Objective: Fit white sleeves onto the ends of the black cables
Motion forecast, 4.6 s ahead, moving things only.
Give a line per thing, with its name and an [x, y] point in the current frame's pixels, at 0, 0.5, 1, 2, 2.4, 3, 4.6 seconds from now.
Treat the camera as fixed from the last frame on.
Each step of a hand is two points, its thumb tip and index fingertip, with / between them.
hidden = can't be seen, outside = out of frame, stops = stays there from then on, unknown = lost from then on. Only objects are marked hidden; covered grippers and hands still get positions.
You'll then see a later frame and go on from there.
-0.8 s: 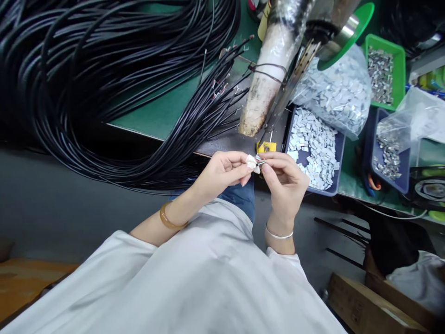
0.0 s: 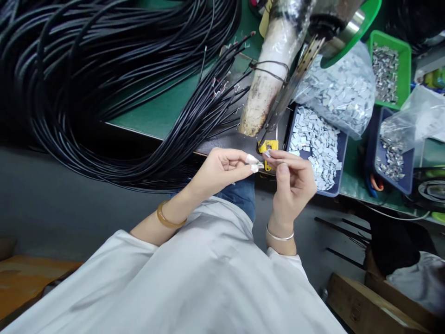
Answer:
black cable: [256, 165] [251, 160] [250, 158] [251, 147] [249, 150] [249, 148] [201, 183]
left hand: [263, 173]/[258, 170] [260, 162]/[258, 165] [259, 161]/[259, 161] [257, 148]/[260, 154] [256, 154]/[258, 158] [256, 150]/[259, 155] [205, 185]/[207, 191]
right hand: [278, 166]/[274, 164] [265, 169]/[265, 167] [263, 168]/[261, 166] [263, 158]/[262, 155] [267, 162]/[269, 159] [262, 159]/[264, 159] [306, 168]/[305, 151]

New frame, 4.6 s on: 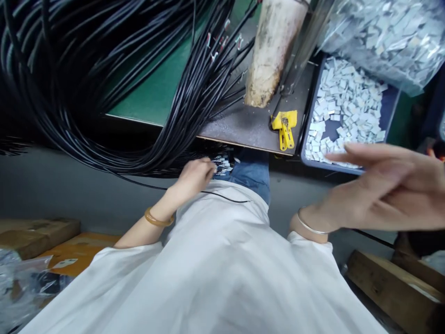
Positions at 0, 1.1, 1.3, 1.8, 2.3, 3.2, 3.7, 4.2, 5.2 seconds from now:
bunch of black cables with white sleeves: [184, 161] [186, 171] [185, 173] [180, 179] [182, 174] [189, 192] [194, 189] [181, 176] [188, 169]
left hand: [215, 171]/[218, 177] [209, 186]/[204, 187] [208, 190]/[203, 189] [198, 201]/[196, 205] [199, 182]/[196, 161] [208, 210]/[197, 208] [211, 207]/[211, 199] [194, 197]/[193, 186] [191, 175]/[198, 172]
right hand: [338, 142]/[336, 119] [330, 124]/[332, 134] [341, 126]/[337, 138] [338, 127]/[334, 137] [338, 127]/[331, 138] [331, 130]/[326, 133] stops

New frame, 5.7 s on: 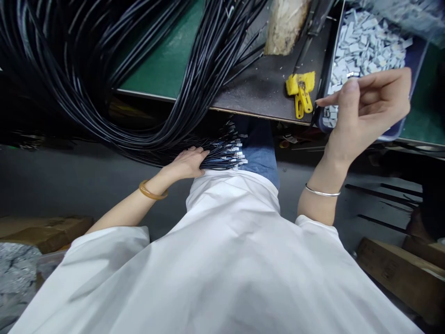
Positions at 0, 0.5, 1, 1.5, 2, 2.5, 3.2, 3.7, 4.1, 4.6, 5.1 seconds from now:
black cable: hidden [225, 146] [287, 128] [291, 60] [301, 67] [301, 70] [293, 73] [286, 66] [297, 59] [298, 43] [298, 31]
small white sleeve: [353, 75] [358, 74] [364, 73] [370, 72] [292, 93] [309, 89] [289, 89] [293, 101] [297, 94] [297, 81] [303, 68]
bunch of black cables with white sleeves: [196, 156] [206, 150] [191, 131] stops
left hand: [202, 169]/[208, 153] [225, 148]/[224, 152] [282, 151]/[280, 156] [286, 105]/[279, 107] [296, 108]/[287, 114] [292, 107]/[285, 112] [299, 102]/[281, 117] [292, 95]/[281, 103] [289, 102]/[284, 104] [290, 87]/[287, 94] [291, 78]/[286, 88]
right hand: [354, 77]/[351, 88] outside/[421, 96] [354, 81]/[354, 87] [376, 70]/[380, 82] [295, 105]/[295, 101] [310, 103]/[312, 93] [290, 112]/[288, 109] [299, 123]/[300, 111] [303, 108]/[310, 103] [292, 104]/[296, 105] [294, 95]/[298, 99]

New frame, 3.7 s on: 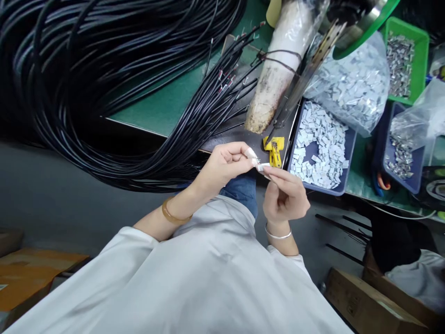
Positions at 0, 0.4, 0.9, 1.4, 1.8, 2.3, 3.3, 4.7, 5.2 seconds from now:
black cable: [253, 161] [256, 160] [256, 151] [256, 146] [254, 149] [255, 148] [256, 149] hidden hidden
small white sleeve: [264, 166] [268, 161] [269, 150] [273, 143] [269, 148] [268, 147] [269, 149] hidden hidden
bunch of black cables with bare ends: [196, 119] [196, 119] [196, 119] [196, 119] [196, 119] [196, 119] [196, 119] [154, 110] [182, 104]
left hand: [264, 163]/[255, 164] [262, 165]/[258, 165] [263, 154]/[261, 158] [265, 148]/[260, 154] [264, 153]/[261, 157] [262, 153]/[262, 156] [262, 151]/[261, 157] [170, 133]/[155, 96] [182, 115]/[180, 112]
right hand: [269, 183]/[268, 177] [272, 171]/[276, 171] [265, 164]/[267, 168] [267, 159]/[268, 165] [267, 162]/[272, 166] [269, 158]/[271, 160] [267, 158]/[269, 157] [369, 182]/[376, 175] [318, 159]/[320, 162]

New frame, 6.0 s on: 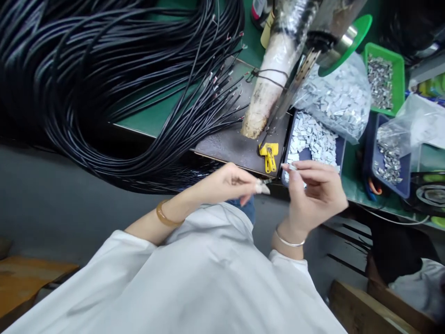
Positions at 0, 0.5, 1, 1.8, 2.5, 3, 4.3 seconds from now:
black cable: [263, 184] [258, 167] [256, 175] [252, 163] [252, 153] stops
small white sleeve: [291, 167] [260, 160] [256, 163] [267, 162] [265, 151] [264, 150] [267, 155]
left hand: [267, 196]/[248, 210] [268, 176]/[260, 173] [265, 182]/[259, 185] [258, 166]/[255, 168] [257, 154]/[258, 157] [255, 154]/[256, 157] [261, 160]/[260, 163]
right hand: [293, 169]/[295, 176] [263, 167]/[261, 167] [260, 173]/[259, 174] [274, 178]/[271, 170] [264, 165]/[265, 167] [263, 162]/[265, 164] [316, 175]/[335, 166]

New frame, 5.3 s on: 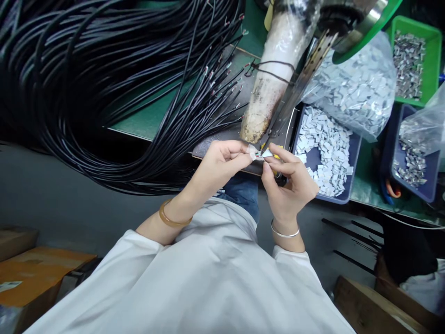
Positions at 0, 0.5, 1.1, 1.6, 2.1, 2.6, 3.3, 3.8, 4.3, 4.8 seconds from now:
black cable: hidden hidden hidden [144, 88] [125, 97] [262, 210] [258, 174] [260, 175] [258, 176] [257, 178]
small white sleeve: hidden hidden hidden hidden [322, 165] [302, 164] [265, 164] [269, 161] [262, 167] [259, 167]
left hand: [263, 159]/[257, 164] [262, 160]/[258, 166] [234, 172]/[234, 166] [153, 94]/[155, 91] [136, 97]/[138, 92] [265, 216]/[266, 215] [268, 179]/[259, 178] [272, 181]/[258, 183] [271, 184]/[256, 186] [270, 184]/[254, 187]
right hand: [265, 166]/[267, 167] [263, 169]/[265, 172] [331, 166]/[337, 164] [315, 158]/[318, 161] [311, 162]/[313, 167] [315, 162]/[318, 170] [268, 172]/[266, 170] [276, 172]/[272, 171] [266, 177]/[263, 174] [265, 177]/[262, 173]

